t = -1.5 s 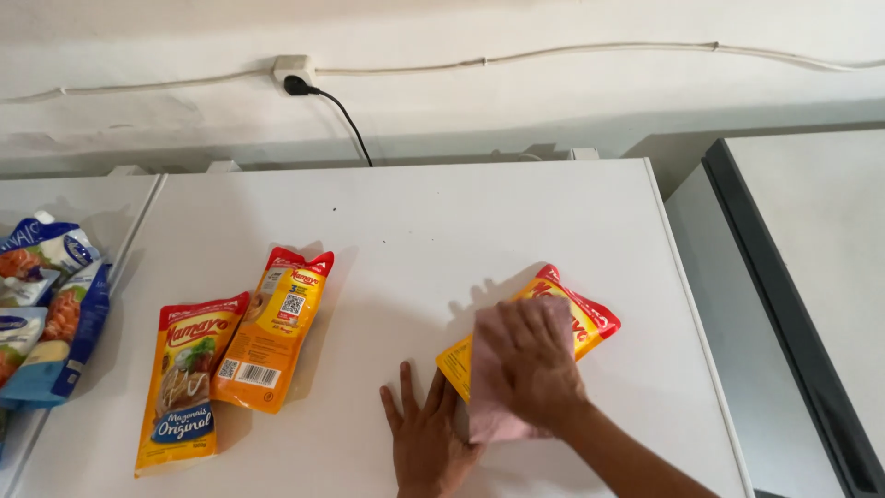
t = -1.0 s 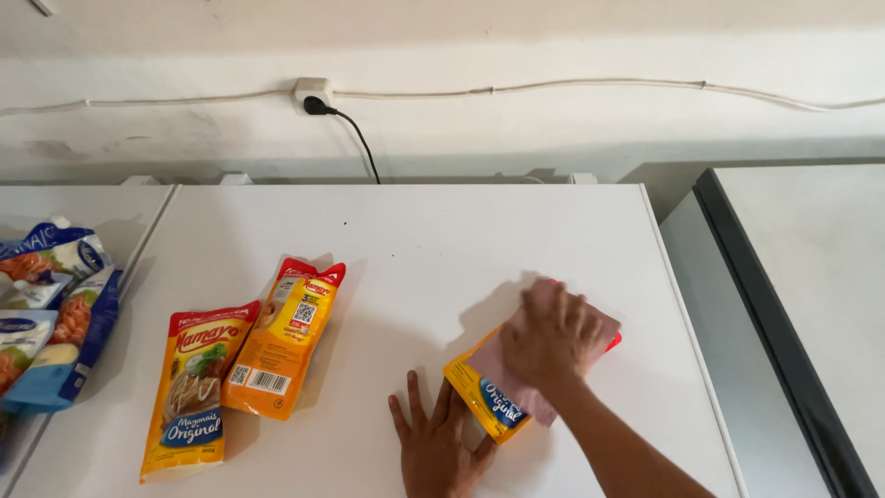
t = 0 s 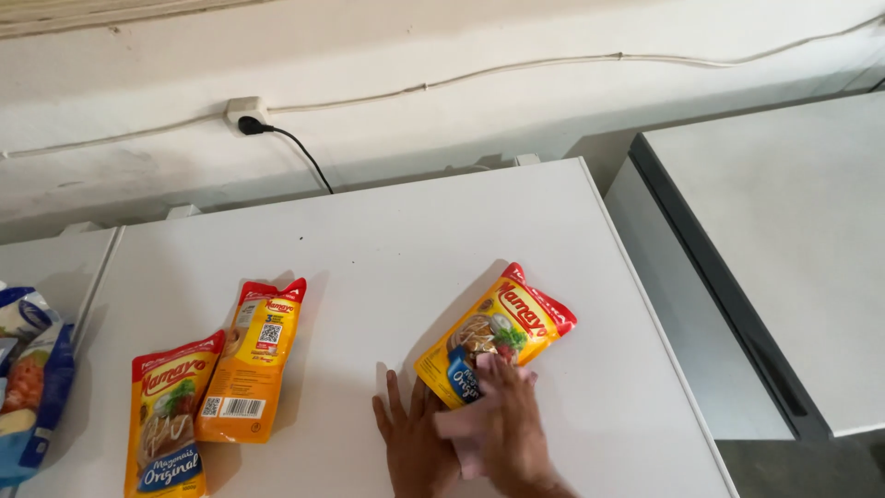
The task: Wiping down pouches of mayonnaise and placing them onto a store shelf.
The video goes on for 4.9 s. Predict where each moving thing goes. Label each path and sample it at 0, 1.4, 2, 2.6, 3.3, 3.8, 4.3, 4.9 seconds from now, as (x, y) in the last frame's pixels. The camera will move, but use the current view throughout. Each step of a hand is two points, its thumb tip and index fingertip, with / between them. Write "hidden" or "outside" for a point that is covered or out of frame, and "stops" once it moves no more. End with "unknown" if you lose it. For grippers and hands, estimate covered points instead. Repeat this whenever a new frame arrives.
yellow Mamayo mayonnaise pouch: (495, 336) (519, 362) (522, 355) (529, 341) (515, 331) (519, 339) (521, 344) (518, 333)
pink cleaning cloth: (484, 416) (564, 309) (522, 334) (576, 341) (574, 304) (564, 284) (564, 292) (553, 280)
left hand: (463, 419)/(436, 375) (451, 397)/(474, 402) (466, 403)/(473, 409) (515, 419)/(478, 377) (518, 412)/(473, 372) (524, 420)/(477, 375) (520, 421)/(475, 374) (520, 409)/(474, 369)
right hand: (490, 405)/(492, 368) (526, 317)/(530, 287) (498, 345)/(491, 333) (539, 338)/(557, 305) (524, 301)/(575, 276) (530, 288)/(527, 257) (508, 293)/(547, 251) (505, 289)/(506, 260)

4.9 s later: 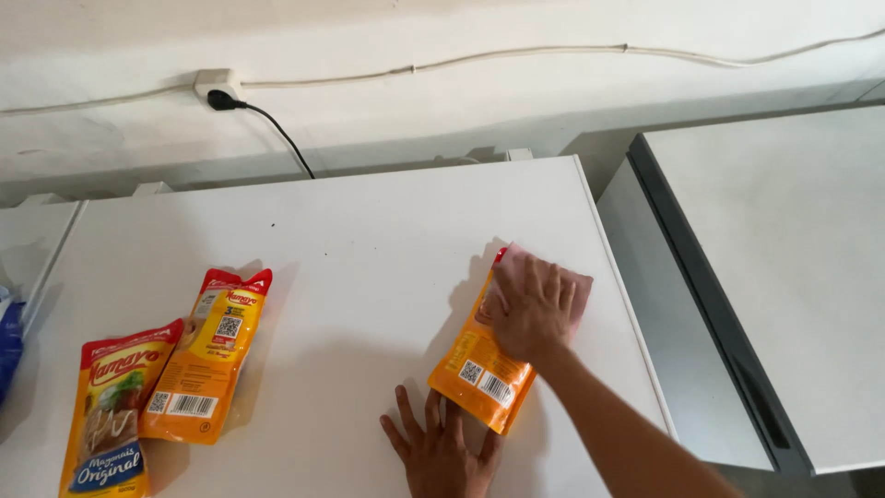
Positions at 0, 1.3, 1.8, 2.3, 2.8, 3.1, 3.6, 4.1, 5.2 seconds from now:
yellow Mamayo mayonnaise pouch: (501, 343) (524, 428) (597, 362) outside hidden hidden hidden hidden hidden
pink cleaning cloth: (543, 289) hidden (689, 380) outside hidden hidden hidden hidden hidden
left hand: (496, 424)/(450, 378) (519, 487)/(536, 431) unknown
right hand: (491, 295)/(496, 262) (603, 312)/(509, 337) (649, 234)/(601, 269) unknown

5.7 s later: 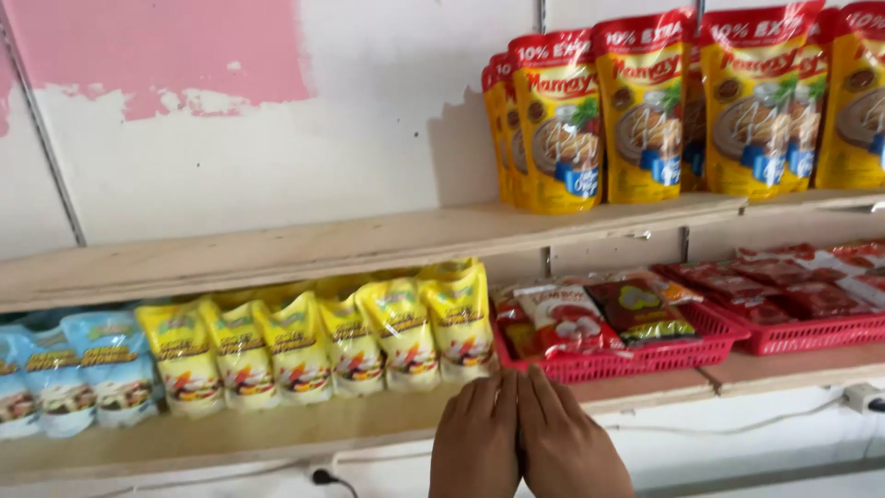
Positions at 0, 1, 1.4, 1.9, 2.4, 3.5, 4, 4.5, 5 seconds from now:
pink cleaning cloth: (508, 367) outside outside outside outside outside outside outside outside
left hand: (511, 416)/(511, 367) outside outside outside outside outside outside outside outside
right hand: (530, 425)/(521, 371) outside outside outside outside outside outside outside outside

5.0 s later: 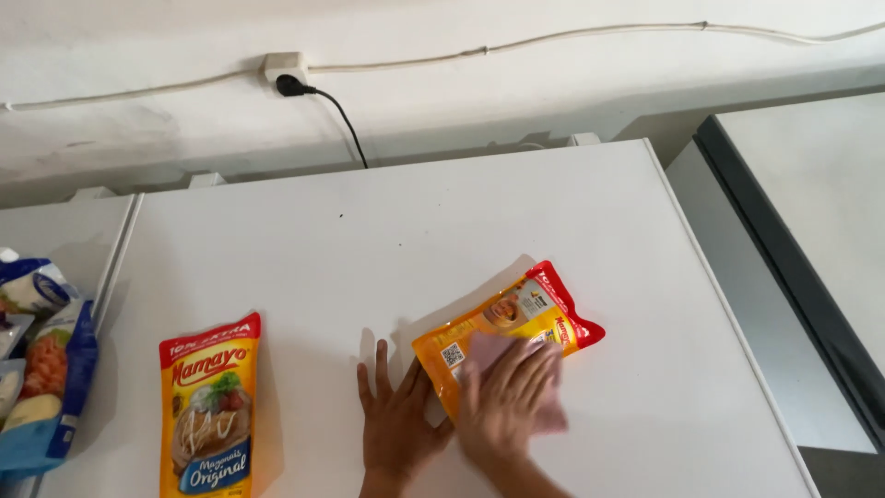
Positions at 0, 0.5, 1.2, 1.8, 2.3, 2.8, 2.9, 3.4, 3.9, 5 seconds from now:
yellow Mamayo mayonnaise pouch: (505, 340) (501, 343) (499, 347) (499, 343) (503, 344) (498, 344) (496, 342) (497, 350) (500, 346) (545, 400)
pink cleaning cloth: (516, 382) (509, 393) (569, 338) (538, 340) (520, 349) (570, 336) (568, 320) (575, 325) (552, 333) (583, 414)
left hand: (455, 414)/(437, 364) (447, 413)/(428, 355) (466, 414)/(437, 356) (461, 414)/(430, 352) (455, 409)/(432, 357) (457, 413)/(437, 360) (457, 413)/(437, 360) (462, 417)/(439, 359) (463, 417)/(436, 352) (455, 398)/(465, 400)
right hand: (478, 367)/(542, 353) (458, 378)/(523, 351) (523, 313)/(569, 275) (460, 365)/(457, 323) (445, 377)/(447, 337) (504, 320)/(541, 280) (510, 307)/(548, 272) (503, 335)/(507, 296) (492, 339)/(495, 298) (522, 398)/(523, 359)

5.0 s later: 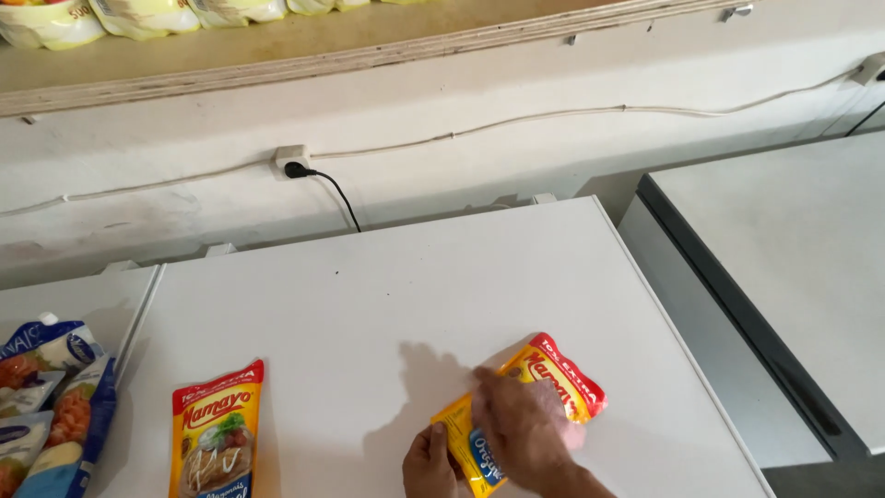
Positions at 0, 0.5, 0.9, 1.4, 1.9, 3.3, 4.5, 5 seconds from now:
yellow Mamayo mayonnaise pouch: (514, 412) (520, 402) (522, 402) (523, 400) (523, 394) (519, 407) (546, 407) (706, 263)
pink cleaning cloth: (539, 414) (535, 426) (529, 388) (576, 379) (541, 375) (545, 356) (640, 404) (787, 212)
left hand: (439, 421)/(449, 424) (450, 437)/(461, 423) (484, 450)/(452, 408) (490, 471)/(454, 418) stops
right hand: (487, 402)/(488, 370) (456, 417)/(471, 374) (495, 395)/(512, 351) (528, 362)/(548, 335) (503, 414)/(486, 379) (539, 374)/(539, 344) (601, 355)/(600, 366) (720, 173)/(722, 185)

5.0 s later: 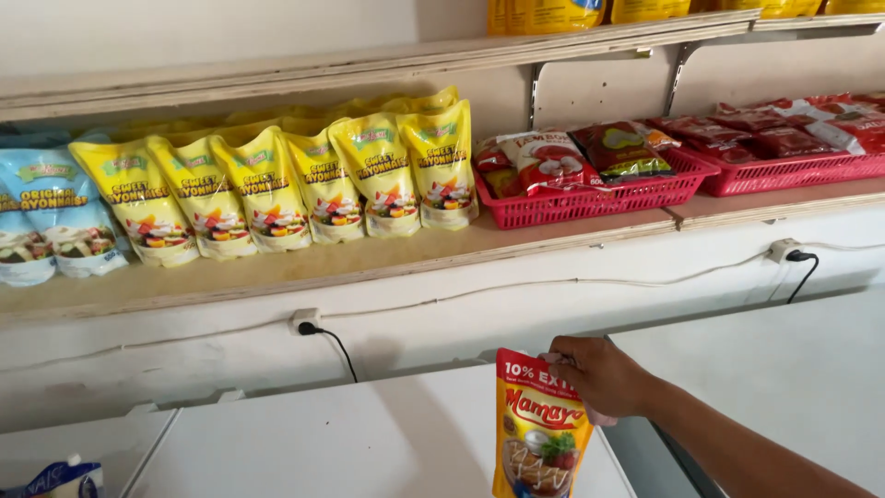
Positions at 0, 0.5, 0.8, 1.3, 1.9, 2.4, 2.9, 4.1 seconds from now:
yellow Mamayo mayonnaise pouch: (542, 432) (587, 252) (600, 39) outside outside outside outside outside
pink cleaning cloth: (590, 401) (616, 124) (618, 100) (621, 70) (562, 32) (565, 43) (567, 41) hidden
right hand: (549, 371)/(557, 377) (615, 133)/(611, 124) outside outside (561, 41)/(566, 45) (565, 47)/(568, 43) (566, 46)/(571, 43) (569, 42)/(574, 38)

